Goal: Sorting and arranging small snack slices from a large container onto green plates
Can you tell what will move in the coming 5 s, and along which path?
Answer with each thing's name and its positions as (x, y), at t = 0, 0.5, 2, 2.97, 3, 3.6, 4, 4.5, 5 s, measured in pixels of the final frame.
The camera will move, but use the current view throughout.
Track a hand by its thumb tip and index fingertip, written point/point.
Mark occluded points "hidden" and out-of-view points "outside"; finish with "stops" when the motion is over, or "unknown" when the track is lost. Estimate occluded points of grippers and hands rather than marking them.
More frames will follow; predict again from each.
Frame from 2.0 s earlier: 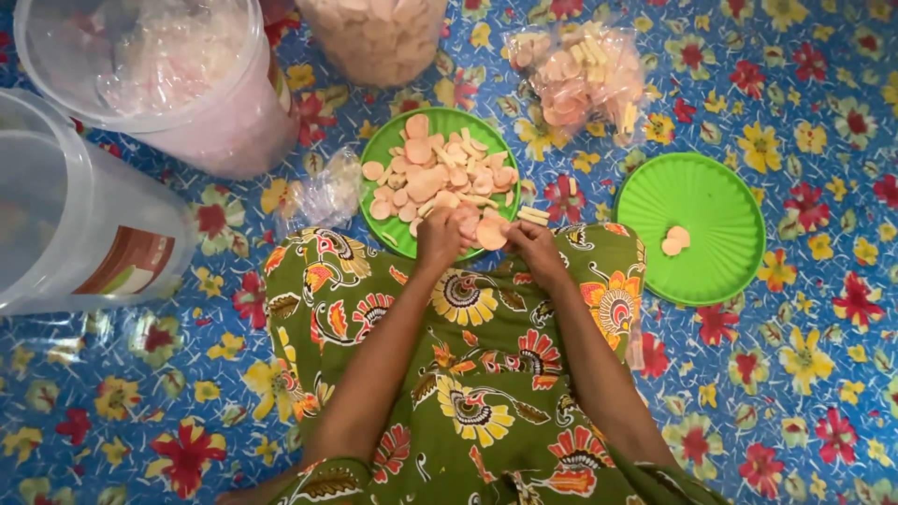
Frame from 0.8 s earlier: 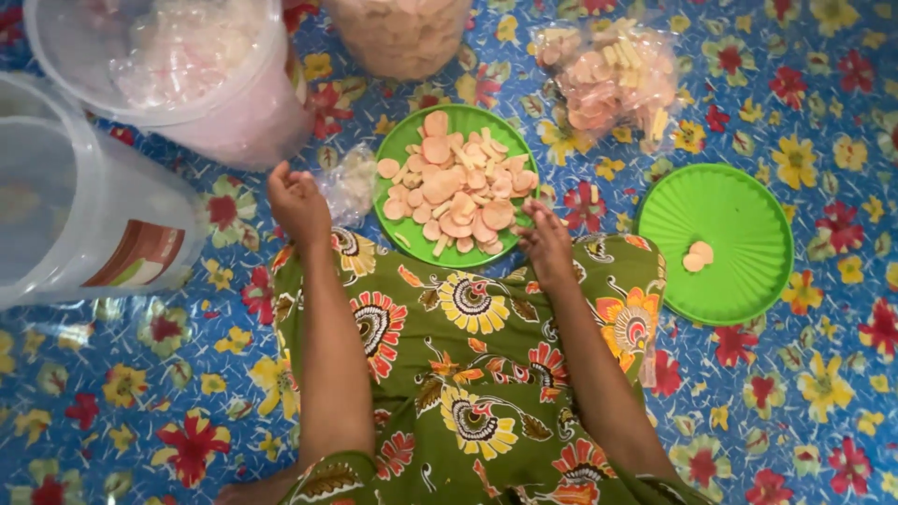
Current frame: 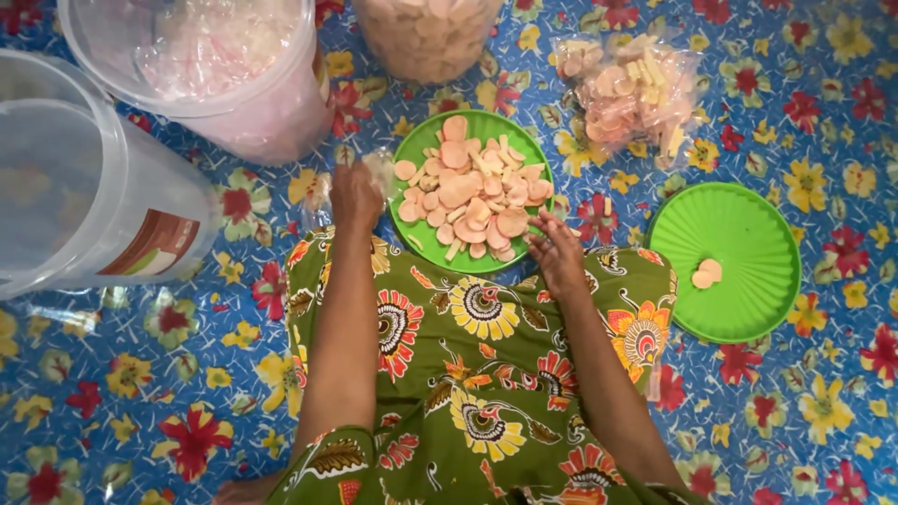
bunch of empty clear plastic bags: (356, 185) (359, 183) (487, 235) (498, 231) (501, 231) (404, 182) (345, 174) stops
small clear snack packet: hidden hidden hidden hidden hidden (551, 230) (524, 234) (504, 242) (508, 250)
left hand: (375, 183)/(366, 176) (377, 190)/(363, 178) (465, 237)/(454, 228) (502, 251)/(485, 220) (508, 256)/(491, 220) (402, 203)/(375, 185) (468, 227)/(459, 205) (471, 222)/(471, 219) (469, 236)/(465, 215)
right hand: (552, 224)/(543, 213) (555, 232)/(548, 220) (529, 247)/(524, 235) (502, 259)/(498, 253) (507, 256)/(500, 256) (563, 234)/(561, 238) (534, 242)/(532, 245) (517, 262)/(510, 241) (510, 263)/(507, 239)

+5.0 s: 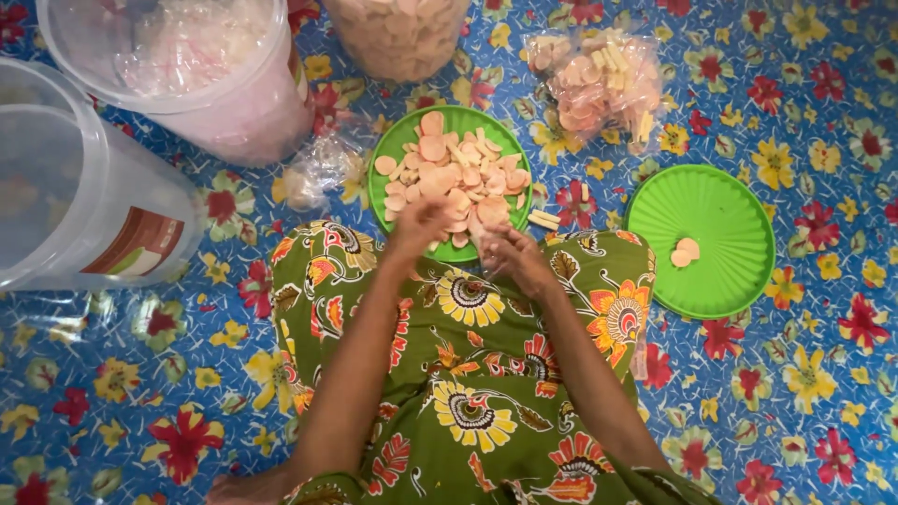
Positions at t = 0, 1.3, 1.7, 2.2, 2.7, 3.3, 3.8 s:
small clear snack packet: (488, 236) (486, 227) (478, 235) (481, 237) (484, 231) (480, 228) (476, 222)
left hand: (448, 220)/(444, 201) (444, 205)/(439, 195) (485, 241)/(482, 239) (481, 244)/(473, 244) (483, 236)/(478, 235) (480, 243)/(477, 215) (468, 230)/(465, 215)
right hand: (491, 248)/(488, 226) (493, 234)/(494, 232) (478, 243)/(479, 242) (476, 253)/(481, 250) (493, 246)/(484, 240) (497, 245)/(491, 242) (483, 237)/(478, 227)

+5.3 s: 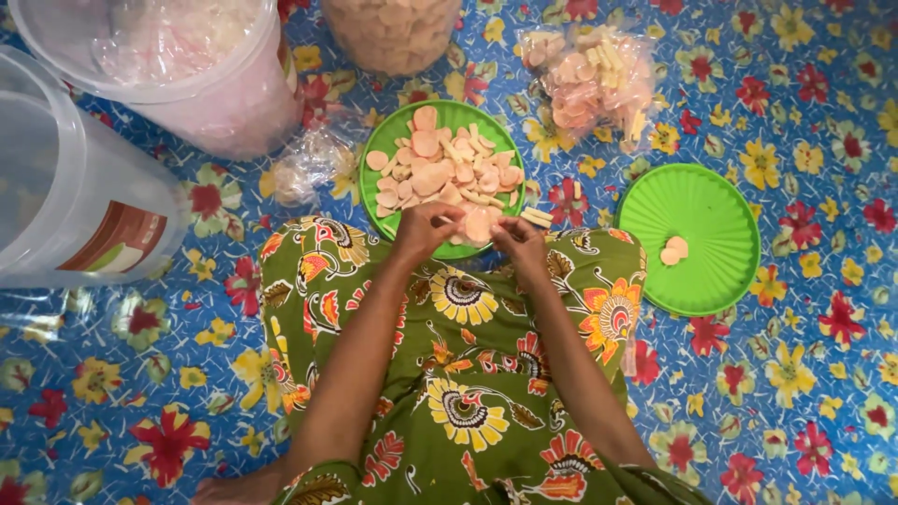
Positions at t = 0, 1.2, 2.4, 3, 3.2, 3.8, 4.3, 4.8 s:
small clear snack packet: (477, 224) (472, 220) (470, 222) (464, 225) (483, 183) (535, 127) hidden hidden
left hand: (460, 230)/(464, 213) (459, 220)/(460, 186) (466, 234)/(465, 230) (434, 193)/(436, 189) (409, 191)/(410, 177) (395, 183)/(397, 167) (307, 183)/(288, 171) (270, 166)/(267, 164)
right hand: (493, 230)/(498, 221) (488, 230)/(493, 225) (471, 247)/(472, 242) (479, 241)/(479, 239) (492, 191)/(500, 186) (534, 145)/(540, 141) (510, 206)/(509, 198) (510, 209)/(510, 201)

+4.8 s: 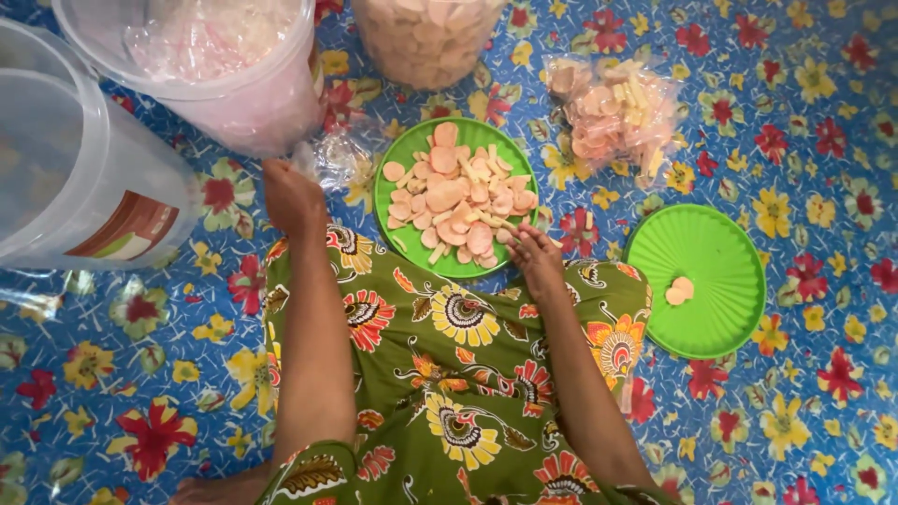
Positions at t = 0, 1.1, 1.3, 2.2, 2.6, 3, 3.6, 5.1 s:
small clear snack packet: (305, 161) (482, 246) (481, 247) (480, 244) (483, 244) (485, 247) (484, 258) (487, 244)
left hand: (290, 171)/(287, 168) (470, 253)/(477, 207) (461, 233)/(464, 227) (468, 251)/(463, 216) (452, 237)/(448, 207) (474, 245)/(478, 238) (482, 267)/(477, 266) (465, 246)/(472, 230)
right hand: (522, 235)/(523, 227) (501, 257)/(502, 248) (497, 255)/(498, 244) (498, 251)/(497, 242) (500, 254)/(498, 249) (493, 258)/(494, 256) (476, 275)/(481, 271) (495, 262)/(492, 259)

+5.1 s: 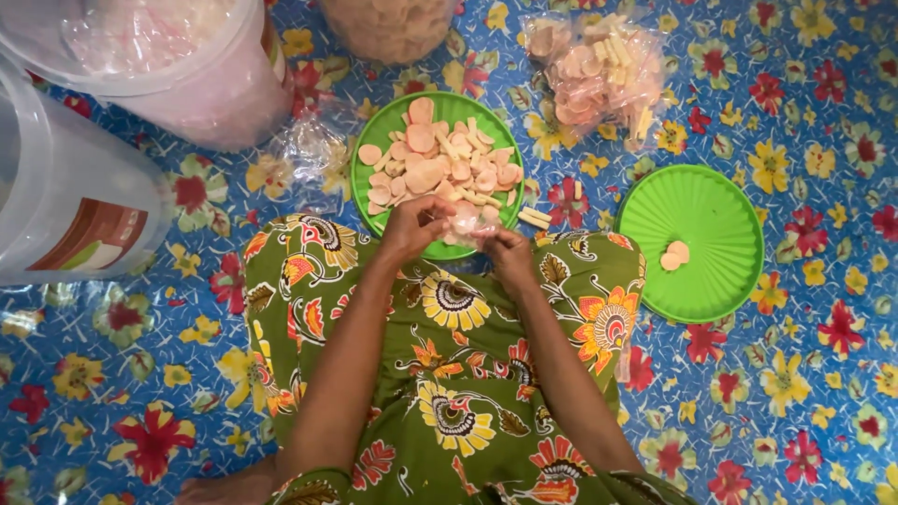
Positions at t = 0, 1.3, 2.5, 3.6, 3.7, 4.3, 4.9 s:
small clear snack packet: (470, 223) (422, 184) (465, 228) (463, 235) (459, 236) stops
left hand: (448, 227)/(454, 209) (408, 190)/(398, 171) (452, 241)/(458, 214) (458, 233)/(461, 203) (449, 228)/(457, 206) (448, 223)/(450, 218) (457, 228)/(455, 221)
right hand: (480, 242)/(476, 238) (446, 200)/(435, 182) (476, 231)/(480, 220) (467, 248)/(471, 215) (471, 244)/(475, 214) (468, 235)/(469, 213) (458, 243)/(459, 236)

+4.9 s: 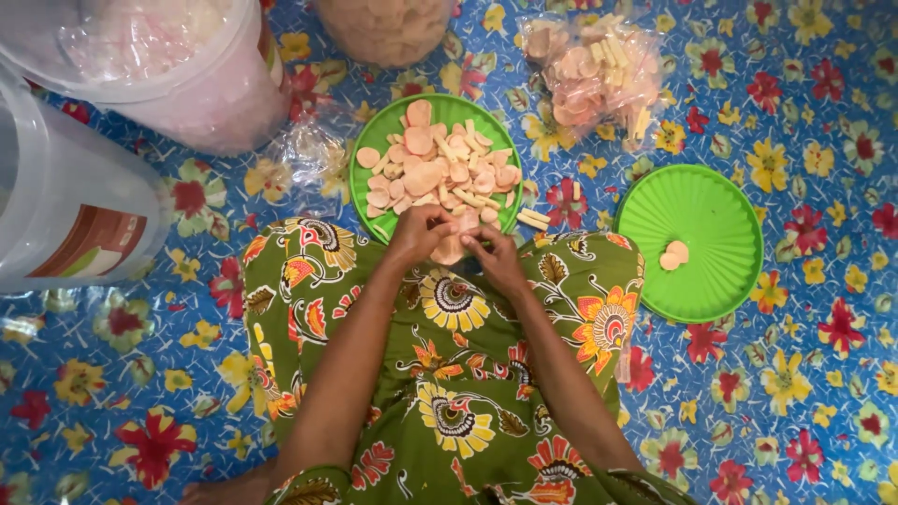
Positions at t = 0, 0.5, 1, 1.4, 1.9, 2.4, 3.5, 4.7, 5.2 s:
small clear snack packet: (453, 240) (459, 240) (456, 241) (474, 224) (633, 150) (668, 115) stops
small clear plastic bag: hidden hidden hidden hidden hidden hidden hidden (290, 176) (379, 187)
left hand: (455, 230)/(454, 223) (457, 233)/(454, 229) (448, 230)/(452, 239) (415, 200)/(422, 202) (421, 194)/(425, 189) (401, 183)/(404, 176) (330, 184)/(311, 169) (321, 189)/(317, 189) (369, 187)/(366, 188)
right hand: (457, 245)/(458, 238) (464, 249)/(466, 250) (465, 253)/(467, 257) (491, 232)/(492, 232) (632, 161)/(643, 168) (595, 155)/(599, 147) (510, 221)/(510, 211) (516, 224)/(514, 212) (508, 224)/(507, 210)

